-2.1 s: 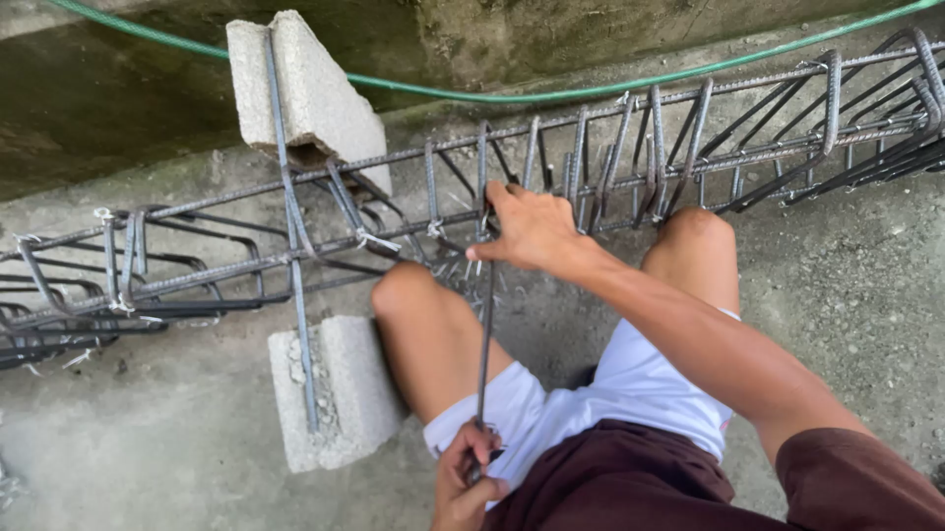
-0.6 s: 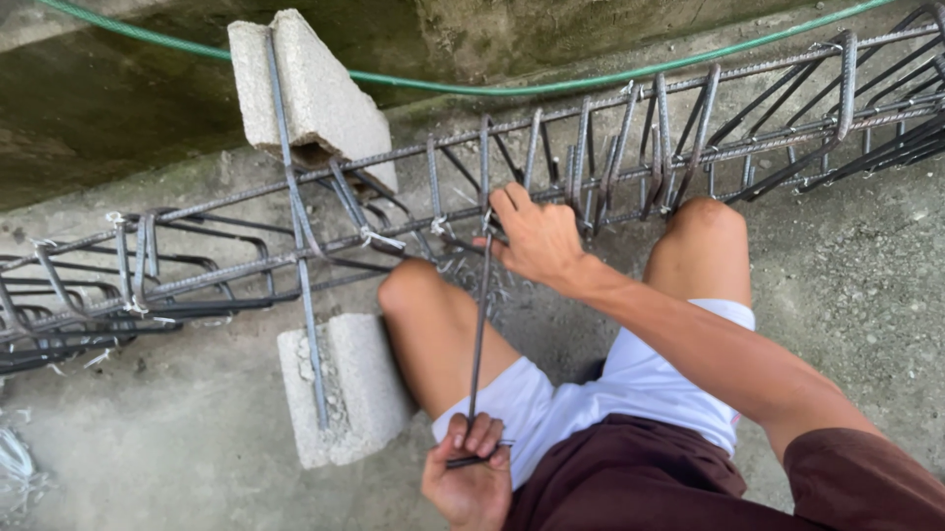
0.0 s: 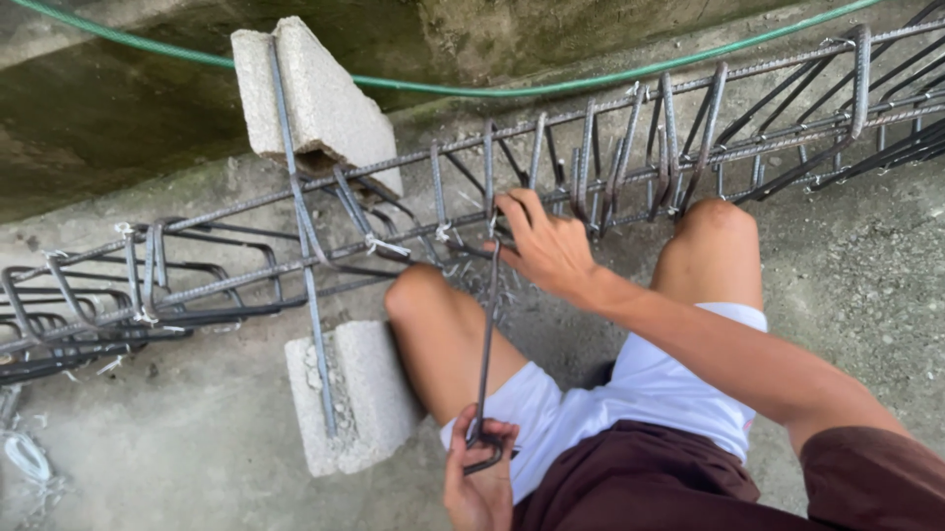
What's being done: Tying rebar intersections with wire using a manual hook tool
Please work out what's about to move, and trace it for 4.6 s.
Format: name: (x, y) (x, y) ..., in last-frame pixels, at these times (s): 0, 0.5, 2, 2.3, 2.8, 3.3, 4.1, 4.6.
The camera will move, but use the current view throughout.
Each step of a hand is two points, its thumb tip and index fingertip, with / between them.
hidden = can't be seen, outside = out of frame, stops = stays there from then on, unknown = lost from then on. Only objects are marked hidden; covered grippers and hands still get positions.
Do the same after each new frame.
metal hook tool with loop handle: (487, 344) (504, 344) (461, 353) (403, 391) (479, 304) (534, 297) (565, 310) (523, 318)
short silver tie wire: hidden hidden hidden (529, 282) (563, 336) (570, 334) (564, 355) (527, 343)
left hand: (457, 445)/(474, 407) (459, 451)/(472, 407) (487, 467)/(487, 438) (469, 413)/(480, 449) (517, 352)/(518, 320) (547, 347)/(551, 328) (563, 360)/(542, 371) (527, 359)/(523, 361)
right hand: (491, 244)/(503, 192) (536, 257)/(534, 254) (535, 308)/(526, 297) (536, 307)/(539, 303) (566, 325)/(556, 321) (577, 329)/(576, 336) (571, 349)/(571, 356) (545, 329)/(542, 326)

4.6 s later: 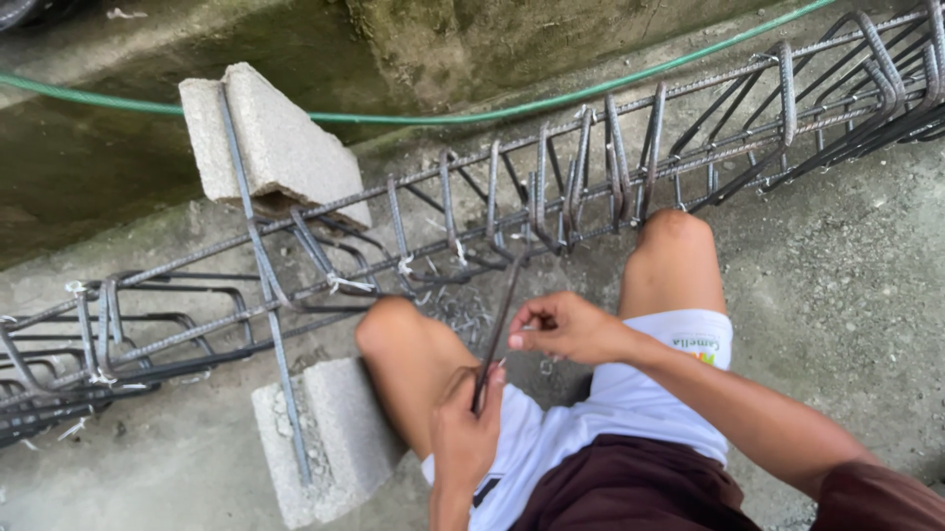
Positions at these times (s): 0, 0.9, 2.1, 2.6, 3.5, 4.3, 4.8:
metal hook tool with loop handle: (495, 336) (437, 305) (453, 213) (457, 229) (471, 228) (477, 235) (477, 315)
short silver tie wire: (501, 361) (468, 324) (492, 245) (485, 252) (488, 259) (489, 258) (491, 242)
left hand: (501, 378)/(498, 380) (469, 348)/(473, 363) (500, 251)/(506, 267) (492, 269)/(499, 276) (503, 270)/(500, 280) (500, 271)/(499, 287) (483, 363)/(472, 349)
right hand: (518, 344)/(515, 342) (479, 256)/(504, 198) (495, 241)/(510, 187) (494, 238)/(506, 196) (514, 199)/(473, 254) (490, 198)/(474, 245) (495, 212)/(481, 255)

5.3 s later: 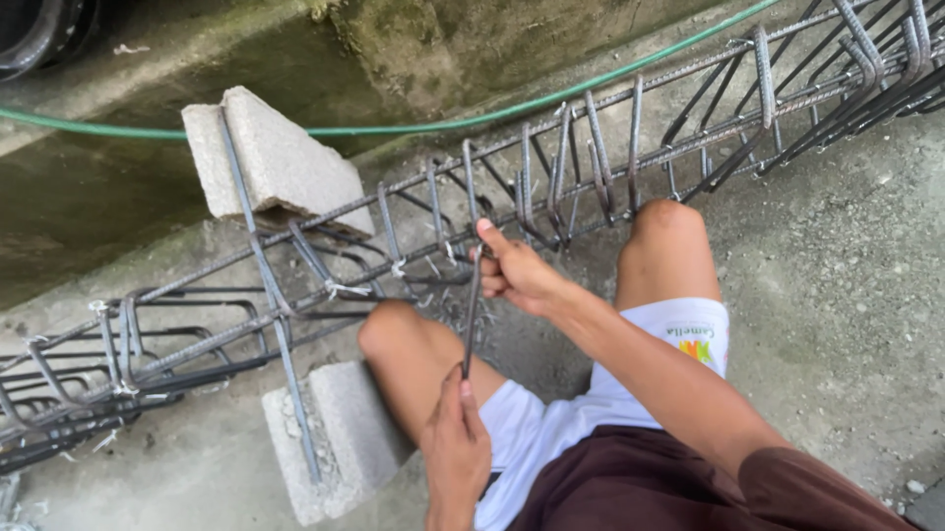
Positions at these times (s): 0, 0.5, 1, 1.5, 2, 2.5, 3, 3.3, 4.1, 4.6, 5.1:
metal hook tool with loop handle: (468, 347) (460, 355) (466, 356) (480, 361) (480, 363) (434, 371) (478, 381) (492, 378) (470, 379) (475, 375) (482, 372)
left hand: (468, 393)/(462, 367) (464, 391)/(450, 361) (496, 422)/(445, 370) (498, 459)/(473, 397) (520, 465)/(468, 391) (417, 436)/(413, 439) (445, 460)/(481, 444) (476, 456)/(505, 445) (492, 462)/(449, 435) (472, 468)/(471, 441) (448, 458)/(472, 437)
right hand: (485, 222)/(478, 261) (486, 223)/(467, 262) (470, 254)/(467, 282) (472, 254)/(474, 278) (466, 263)/(465, 273) (462, 257)/(457, 268) (487, 249)/(475, 262) (490, 252)/(491, 266) (488, 251)/(486, 261) (488, 252)/(483, 261) (470, 256)/(460, 260)

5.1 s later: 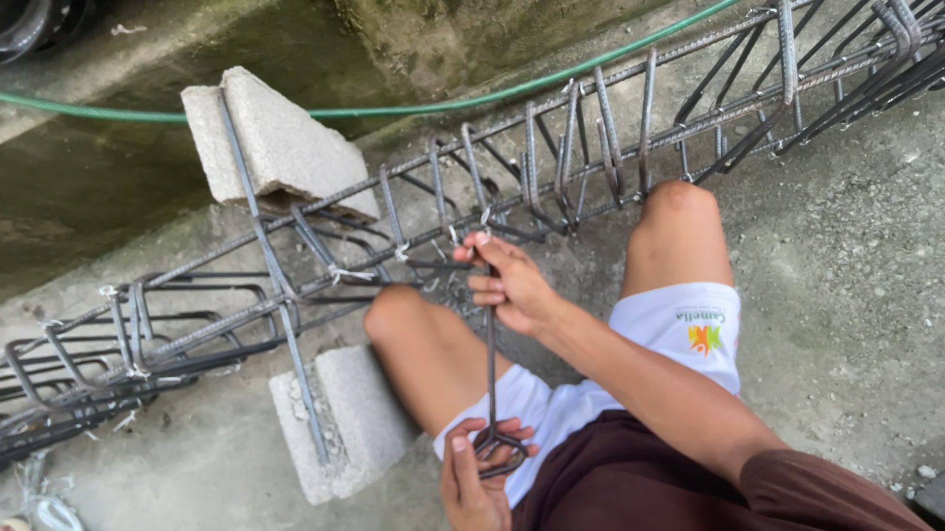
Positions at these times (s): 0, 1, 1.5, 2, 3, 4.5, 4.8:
metal hook tool with loop handle: (492, 358) (484, 358) (495, 358) (516, 350) (547, 326) (374, 266) (380, 280)
left hand: (456, 442)/(481, 422) (523, 451)/(514, 455) (552, 467)/(540, 466) (590, 462)/(565, 463) (674, 418)/(628, 409) (230, 257)/(281, 283) (252, 287)/(297, 308)
right hand: (481, 240)/(470, 244) (474, 241)/(460, 241) (520, 241)/(503, 203) (478, 265)/(500, 189) (463, 241)/(495, 199) (480, 249)/(488, 210) (484, 250)/(491, 204)

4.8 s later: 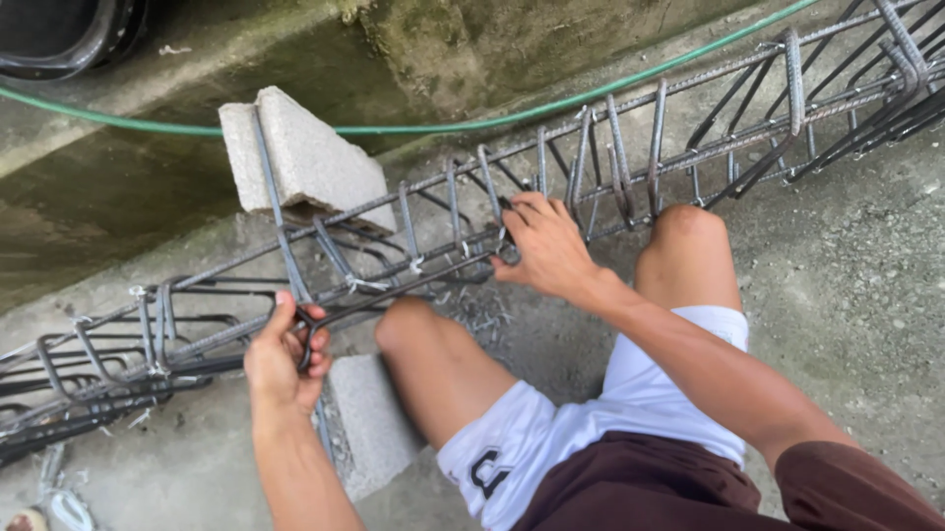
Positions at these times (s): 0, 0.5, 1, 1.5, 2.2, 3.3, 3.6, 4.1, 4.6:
metal hook tool with loop handle: (396, 291) (405, 306) (405, 324) (412, 337) (488, 314) (472, 361) (488, 366) (510, 363) (517, 356)
left hand: (275, 294)/(316, 315) (285, 330)/(326, 344) (345, 384)/(329, 353) (355, 387)/(353, 373) (494, 362)/(491, 332) (449, 445)/(445, 424) (479, 450)/(475, 431) (498, 448)/(525, 435) (519, 449)/(522, 406)
right hand: (497, 264)/(505, 219) (503, 261)/(507, 218) (505, 261)/(509, 218) (504, 263)/(507, 220) (500, 264)/(507, 220) (528, 274)/(508, 219) (538, 260)/(502, 207) (515, 239)/(506, 200) (491, 235)/(503, 198)

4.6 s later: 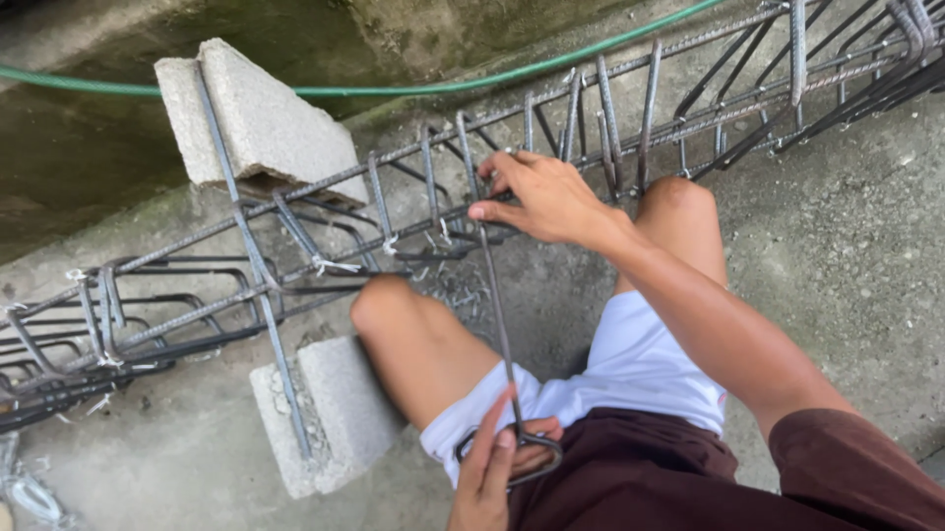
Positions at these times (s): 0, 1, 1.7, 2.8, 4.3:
metal hook tool with loop handle: (503, 342) (511, 333) (558, 326) (373, 296) (377, 296)
short silver tie wire: (480, 217) (492, 207) (503, 208) (494, 210) (490, 212)
left hand: (505, 438)/(508, 393) (585, 458)/(553, 431) (693, 411)/(657, 394) (205, 322)/(248, 310) (245, 332)/(255, 332)
right hand: (477, 214)/(490, 173) (515, 227)/(484, 182) (514, 226)/(486, 182) (514, 227)/(482, 181) (490, 235)/(485, 178)

